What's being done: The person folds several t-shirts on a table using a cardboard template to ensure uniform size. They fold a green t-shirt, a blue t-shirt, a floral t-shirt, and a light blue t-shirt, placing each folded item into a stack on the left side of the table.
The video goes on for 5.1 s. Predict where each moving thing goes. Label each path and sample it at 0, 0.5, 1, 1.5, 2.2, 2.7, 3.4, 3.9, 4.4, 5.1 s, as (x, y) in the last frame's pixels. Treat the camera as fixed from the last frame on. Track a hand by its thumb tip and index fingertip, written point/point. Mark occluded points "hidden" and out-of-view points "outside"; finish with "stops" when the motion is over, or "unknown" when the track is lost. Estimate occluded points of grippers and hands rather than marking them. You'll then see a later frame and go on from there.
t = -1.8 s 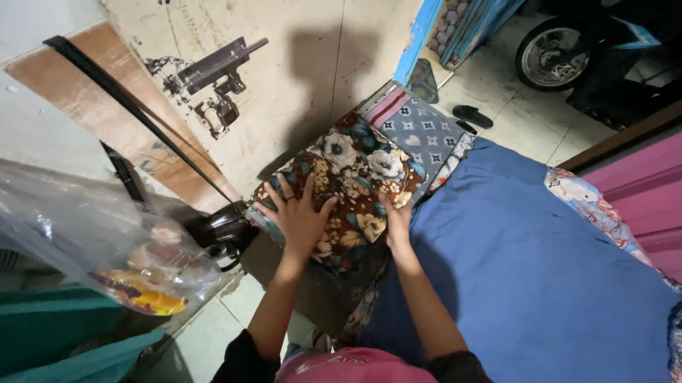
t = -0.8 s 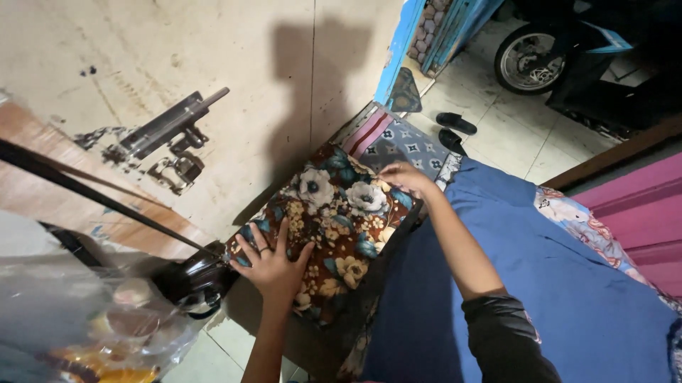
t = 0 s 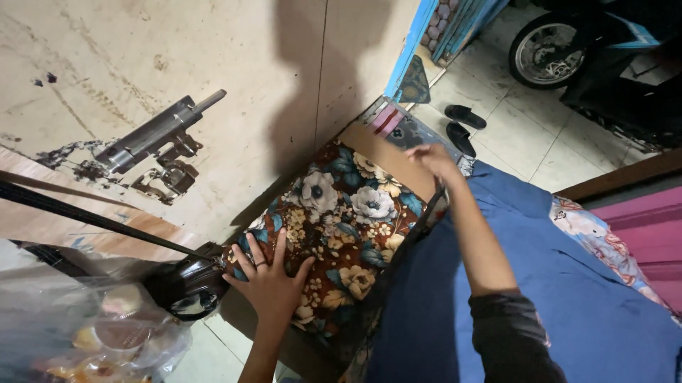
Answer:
brown cardboard template: (388, 160) (615, 64) (478, 309) (454, 311) (538, 319) stops
blue t-shirt with pink numbers: (533, 293) (533, 293) (533, 293) (533, 293) (533, 293) (519, 358) (506, 350) (521, 316) (518, 318) (524, 318)
left hand: (313, 260)/(283, 231) (309, 259)/(281, 232) (326, 312)/(338, 304) (369, 363)/(379, 357) outside outside outside (521, 271)/(518, 261) (471, 340)/(479, 313) (467, 337)/(473, 309)
right hand: (413, 158)/(408, 153) outside (564, 358)/(559, 360) (516, 363)/(520, 358) outside outside outside outside outside outside

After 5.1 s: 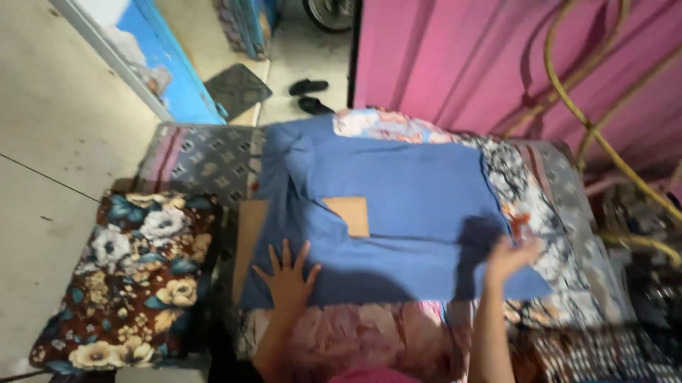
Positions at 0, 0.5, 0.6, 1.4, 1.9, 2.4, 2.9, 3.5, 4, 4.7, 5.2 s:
blue t-shirt with pink numbers: (384, 218) (397, 218) (406, 215) (402, 233) (396, 222) (394, 220) (394, 218) (400, 216) (387, 218) (383, 251) (378, 248)
left hand: (318, 266)/(308, 243) (292, 183)/(288, 182) (302, 173)/(296, 169) (354, 189)/(343, 179) (335, 261)/(314, 242) (300, 241)/(302, 241) (290, 241)/(281, 234) (276, 141)/(277, 149) (266, 112)/(270, 115) (260, 295)/(259, 293) (255, 297)/(249, 304)
right hand: (504, 241)/(524, 234) (308, 169)/(312, 151) (326, 157)/(322, 142) (406, 149)/(407, 146) (422, 213)/(417, 210) (330, 219)/(333, 202) (330, 257)/(342, 233) (431, 165)/(428, 147) (438, 162)/(438, 156) (479, 247)/(483, 240) (459, 224)/(464, 224)

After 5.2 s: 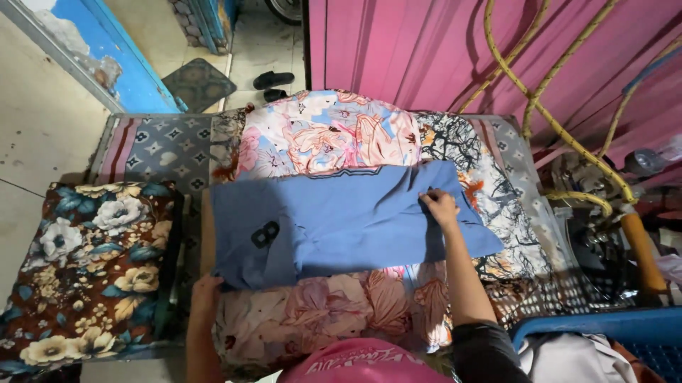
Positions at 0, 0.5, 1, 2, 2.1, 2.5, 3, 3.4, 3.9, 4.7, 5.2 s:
left hand: (220, 280)/(214, 287) (214, 273)/(216, 278) (265, 187)/(252, 177) (341, 216)/(333, 205) (360, 235)/(350, 219) (357, 219)/(350, 218) (345, 238)/(347, 233) (312, 190)/(304, 185) (272, 180)/(259, 185) (351, 236)/(345, 233) (349, 247)/(344, 244)
right hand: (422, 193)/(427, 193) (441, 224)/(445, 220) (442, 172)/(453, 176) (468, 204)/(467, 211) (458, 202)/(457, 211) (487, 202)/(486, 208) (482, 207)/(484, 213) (459, 175)/(464, 184) (484, 175)/(485, 181) (344, 257)/(350, 241) (410, 223)/(407, 223)

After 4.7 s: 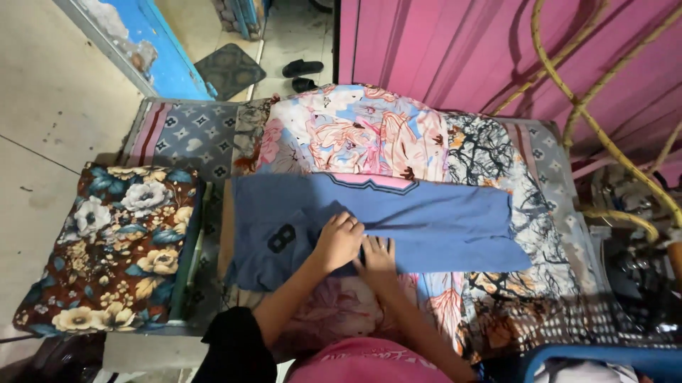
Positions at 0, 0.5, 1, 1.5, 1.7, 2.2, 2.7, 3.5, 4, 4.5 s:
blue t-shirt with pink numbers: (368, 226) (368, 231) (369, 232) (377, 231) (373, 237) (362, 248) (362, 243) (383, 224) (375, 227) (362, 230)
left hand: (363, 239)/(357, 235) (360, 250)/(355, 246) (353, 251)/(350, 243) (280, 235)/(275, 230) (301, 290)/(286, 261) (263, 292)/(267, 286) (219, 262)/(222, 256) (260, 220)/(261, 224) (245, 209)/(241, 210) (314, 223)/(295, 195)
right hand: (355, 258)/(362, 243) (426, 230)/(422, 230) (556, 260)/(546, 261) (306, 266)/(318, 254) (309, 292)/(316, 286) (271, 374)/(289, 364) (324, 273)/(329, 267) (318, 195)/(329, 188) (322, 200)/(320, 180) (458, 250)/(473, 244)

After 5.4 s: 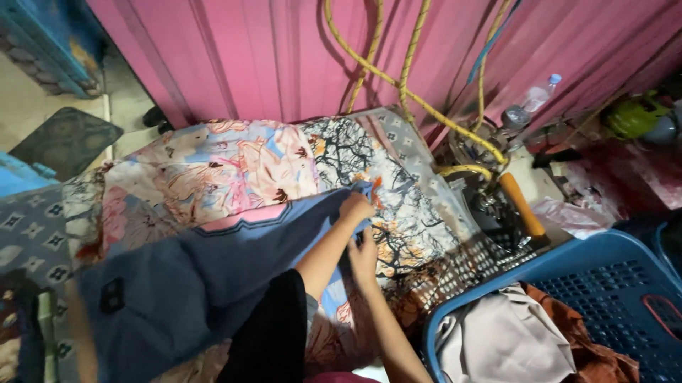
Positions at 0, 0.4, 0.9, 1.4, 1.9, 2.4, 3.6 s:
blue t-shirt with pink numbers: (229, 277) (223, 258) (158, 295) (170, 294) (163, 299) (241, 292) (249, 299)
left hand: (379, 213)/(353, 196) (256, 196)/(230, 179) (61, 318)/(42, 309) (160, 257)/(137, 239) (112, 248)/(102, 262) (199, 332)/(195, 349) (194, 218)/(178, 222)
right hand: (349, 240)/(356, 228) (225, 316)/(218, 296) (215, 344)/(228, 330) (224, 329)/(225, 332) (228, 272)/(255, 255) (298, 305)/(309, 294) outside/(196, 379)

